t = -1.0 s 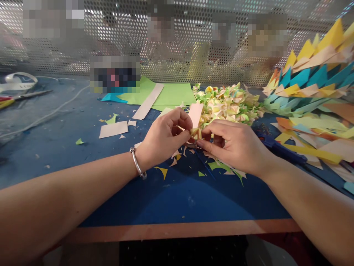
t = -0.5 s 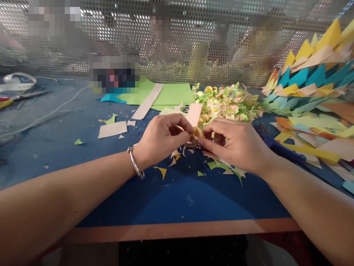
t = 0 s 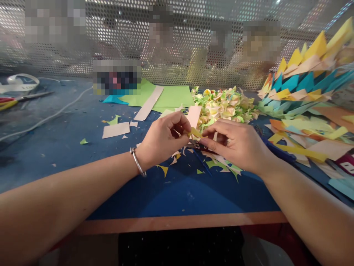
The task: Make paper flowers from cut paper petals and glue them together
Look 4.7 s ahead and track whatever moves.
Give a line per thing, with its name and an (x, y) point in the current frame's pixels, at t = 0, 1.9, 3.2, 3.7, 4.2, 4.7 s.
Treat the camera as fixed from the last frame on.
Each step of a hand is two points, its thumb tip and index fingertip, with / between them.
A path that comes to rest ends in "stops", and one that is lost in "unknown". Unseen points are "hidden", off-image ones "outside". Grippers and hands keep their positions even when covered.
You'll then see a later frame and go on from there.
small yellow paper flower: (195, 134) (188, 125) (192, 130) (193, 133) stops
blue hot glue gun: (271, 146) hidden (237, 142) stops
left hand: (185, 139)/(187, 135) (185, 123)/(178, 121) (189, 130)/(183, 125) (189, 131)/(184, 128) stops

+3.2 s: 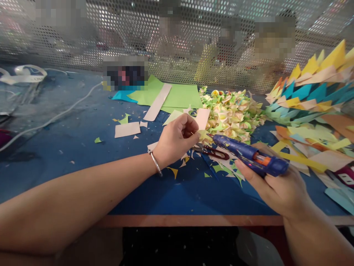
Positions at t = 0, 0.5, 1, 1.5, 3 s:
blue hot glue gun: (249, 154) (245, 155) (246, 155) (247, 155) (274, 149)
right hand: (239, 162)/(241, 163) (238, 162)/(243, 164) (238, 163)/(242, 163) (238, 162)/(242, 161) (251, 149)/(253, 144)

